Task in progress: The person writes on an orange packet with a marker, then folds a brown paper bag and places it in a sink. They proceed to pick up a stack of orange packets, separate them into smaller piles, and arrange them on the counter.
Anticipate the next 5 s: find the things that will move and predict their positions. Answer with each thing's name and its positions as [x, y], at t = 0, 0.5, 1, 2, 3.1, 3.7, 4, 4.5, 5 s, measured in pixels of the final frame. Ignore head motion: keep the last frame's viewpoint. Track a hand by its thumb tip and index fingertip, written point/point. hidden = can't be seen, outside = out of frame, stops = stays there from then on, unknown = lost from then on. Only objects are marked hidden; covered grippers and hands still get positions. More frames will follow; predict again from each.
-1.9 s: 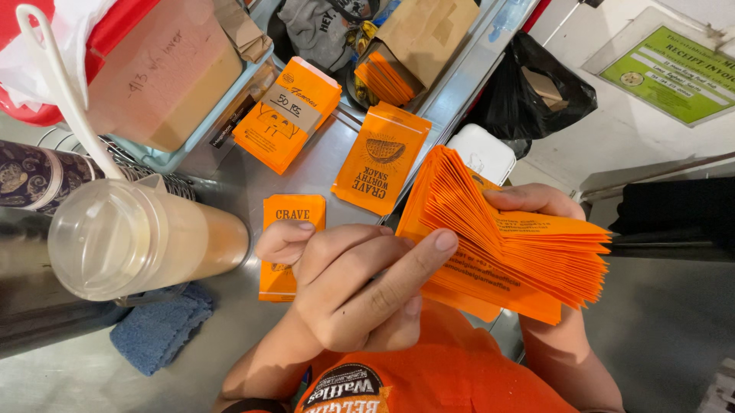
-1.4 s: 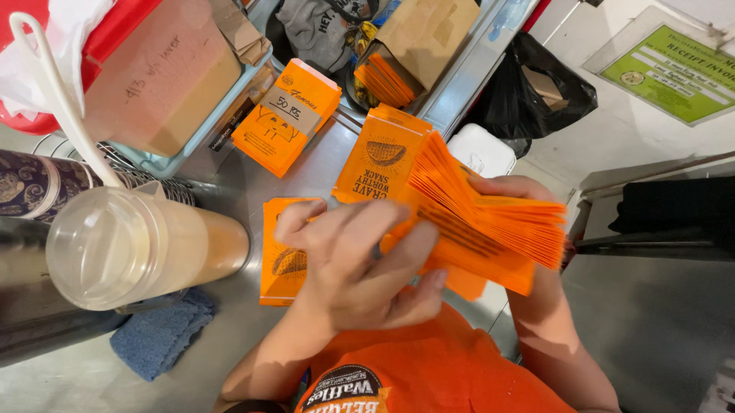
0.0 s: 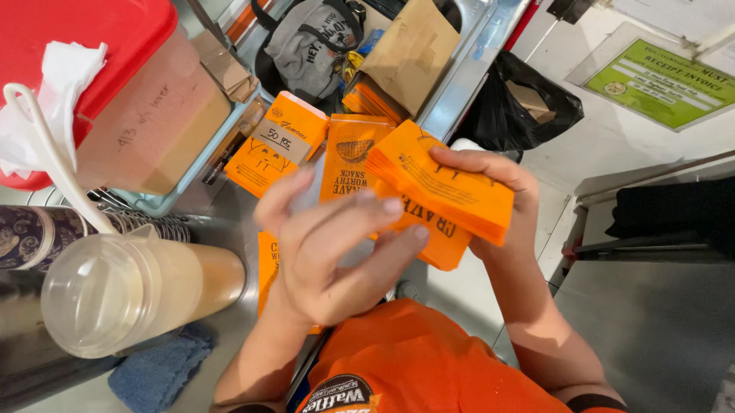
stack of orange paper packets: [439, 193] [469, 226] [482, 245] [483, 272] [395, 292] [349, 298] [297, 278] [287, 270] [287, 270]
stack of orange paper packets: [354, 158] [354, 158] [354, 158] [354, 158] [354, 158] [354, 158] [354, 158] [354, 158] [380, 159]
left hand: [399, 231]/[424, 230] [393, 249]/[420, 259] [401, 274]/[418, 273] [398, 297]/[414, 272] [353, 303]/[350, 269] [336, 277]/[313, 249] [287, 258]/[272, 235] [315, 191]/[306, 179] [357, 173]/[354, 158]
right hand: [453, 190]/[453, 161] [482, 199]/[473, 173] [495, 198]/[475, 173] [493, 218]/[471, 194] [420, 243]/[398, 230] [367, 285]/[357, 266] [345, 288]/[335, 267] [397, 200]/[397, 175] [391, 179]/[404, 146]

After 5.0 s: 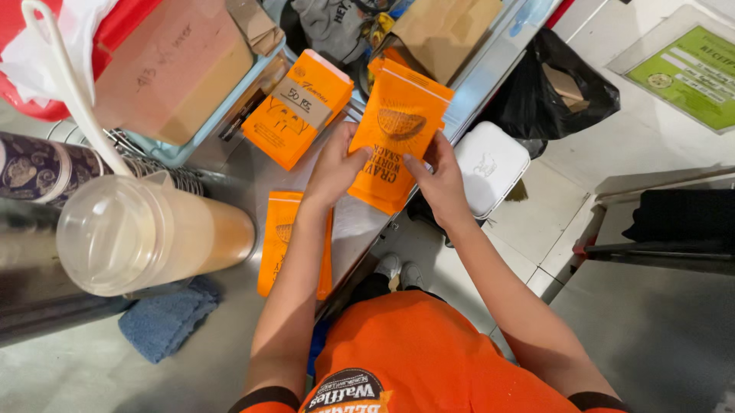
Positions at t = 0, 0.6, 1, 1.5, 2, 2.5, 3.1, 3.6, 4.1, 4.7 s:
stack of orange paper packets: [396, 135] [390, 149] [424, 190] [454, 211] [465, 213] [472, 215] [471, 220] [474, 230] [477, 247] [475, 253]
left hand: [369, 148]/[367, 132] [369, 163]/[374, 135] [364, 187]/[348, 146] [384, 234]/[411, 237] [379, 221]/[403, 220] [381, 242]/[391, 237] [392, 265]/[395, 247] [393, 274]/[398, 250] [393, 288]/[404, 254] [394, 288]/[407, 260]
right hand: [406, 158]/[422, 124] [403, 179]/[404, 149] [435, 184]/[431, 157] [466, 207]/[447, 165] [483, 203]/[454, 166] [474, 190]/[456, 161] [479, 185]/[464, 163] [481, 191]/[473, 169] [481, 201]/[471, 182] [483, 206]/[473, 186]

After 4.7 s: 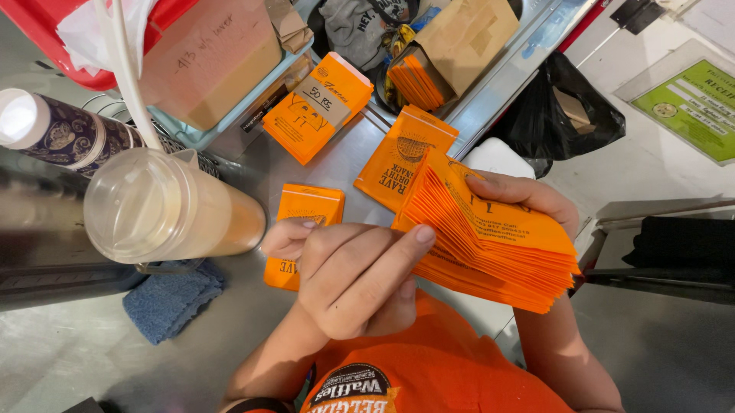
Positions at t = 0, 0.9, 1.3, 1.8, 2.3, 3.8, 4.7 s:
stack of orange paper packets: [485, 232] [453, 188] [474, 188] [486, 186] [505, 192] [508, 194] [453, 209]
left hand: [404, 265]/[420, 233] [442, 242]/[454, 213] [398, 256]/[426, 256] [403, 238]/[416, 236] [402, 253]/[423, 233] [413, 257]/[419, 254] [420, 230]/[429, 209]
right hand: [492, 197]/[483, 180] [445, 211]/[448, 180] [463, 219]/[463, 186] [476, 210]/[474, 189] [498, 205]/[495, 188] [499, 211]/[493, 196] [453, 227]/[451, 213]

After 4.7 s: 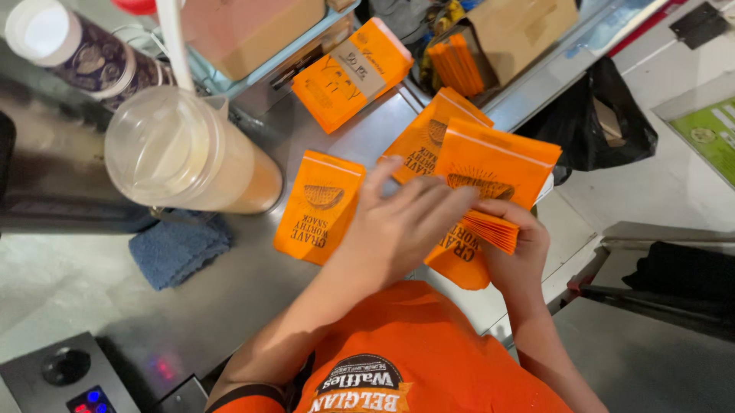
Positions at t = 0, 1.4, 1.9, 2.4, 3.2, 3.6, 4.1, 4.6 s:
stack of orange paper packets: [482, 201] [442, 215] [445, 232] [486, 235] [485, 238] [485, 235] [481, 233] [479, 229]
small batch of orange packets: hidden [320, 210] [346, 213] stops
left hand: [447, 216]/[462, 195] [321, 262]/[286, 239] [409, 210]/[413, 182] [460, 258]/[495, 284] [466, 289]/[488, 284] [468, 280]/[512, 275] [468, 280]/[509, 275] [472, 273]/[509, 262]
right hand: [475, 220]/[475, 205] [446, 224]/[484, 176] [462, 226]/[462, 203] [494, 225]/[500, 194] [500, 218]/[494, 195] [499, 222]/[492, 197] stops

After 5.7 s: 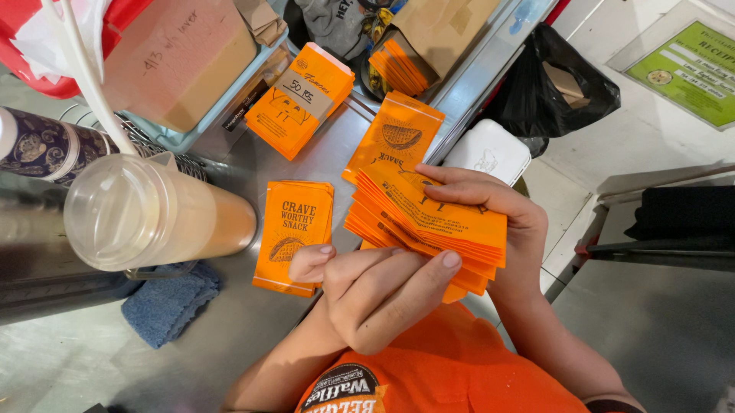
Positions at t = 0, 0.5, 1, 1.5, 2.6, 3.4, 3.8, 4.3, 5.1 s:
stack of orange paper packets: [428, 224] [432, 217] [436, 206] [437, 211] [441, 196] [458, 182] [461, 184] [465, 189] [460, 194]
left hand: [432, 267]/[446, 253] [430, 258]/[440, 256] [447, 260]/[463, 249] [439, 261]/[455, 249] [391, 208]/[393, 175] [415, 255]/[433, 265] [423, 270]/[433, 267] [428, 269]/[457, 255] [429, 282]/[449, 279]
right hand: [441, 216]/[435, 191] [442, 206]/[439, 184] [449, 199]/[444, 177] [450, 205]/[447, 179] [447, 216]/[524, 158] [449, 213]/[453, 181] [460, 204]/[456, 183] [469, 210]/[459, 189] [456, 218]/[453, 195]

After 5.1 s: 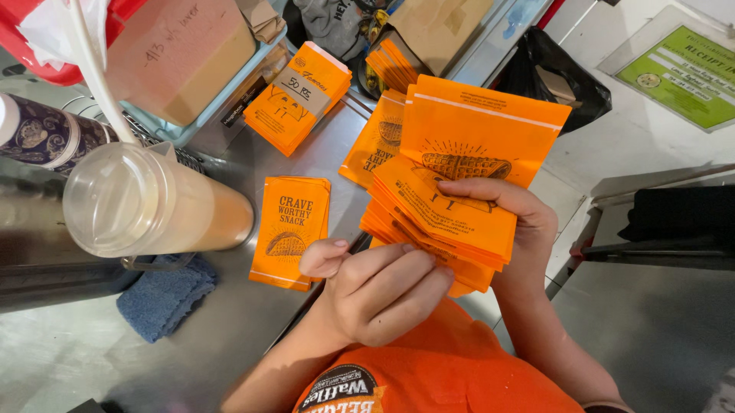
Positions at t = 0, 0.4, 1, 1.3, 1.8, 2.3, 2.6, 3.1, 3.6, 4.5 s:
stack of orange paper packets: [459, 187] [458, 188] [426, 221] [410, 237] [426, 223] [422, 170] [422, 159] [389, 132] [381, 150] [422, 190]
pile of orange paper packets: [374, 140] [374, 140] [374, 140] [374, 140] [374, 140] [374, 140] [408, 153] [386, 123] [376, 138] [380, 120]
small batch of orange packets: hidden hidden hidden [323, 244] [285, 240] stops
left hand: [429, 273]/[449, 269] [431, 266]/[457, 254] [425, 231]/[433, 199] [327, 207]/[334, 188] [294, 188]/[291, 177] [371, 135]/[360, 132] [404, 162]/[385, 144] [375, 142]/[364, 108] [366, 155]/[359, 132] [408, 230]/[422, 233]
right hand: [455, 211]/[452, 189] [458, 211]/[450, 189] [429, 233]/[428, 223] [409, 243]/[401, 230] [429, 226]/[417, 211] [426, 174]/[449, 143] [416, 173]/[445, 144] [394, 154]/[411, 123] [389, 170]/[394, 143] [427, 198]/[437, 171]

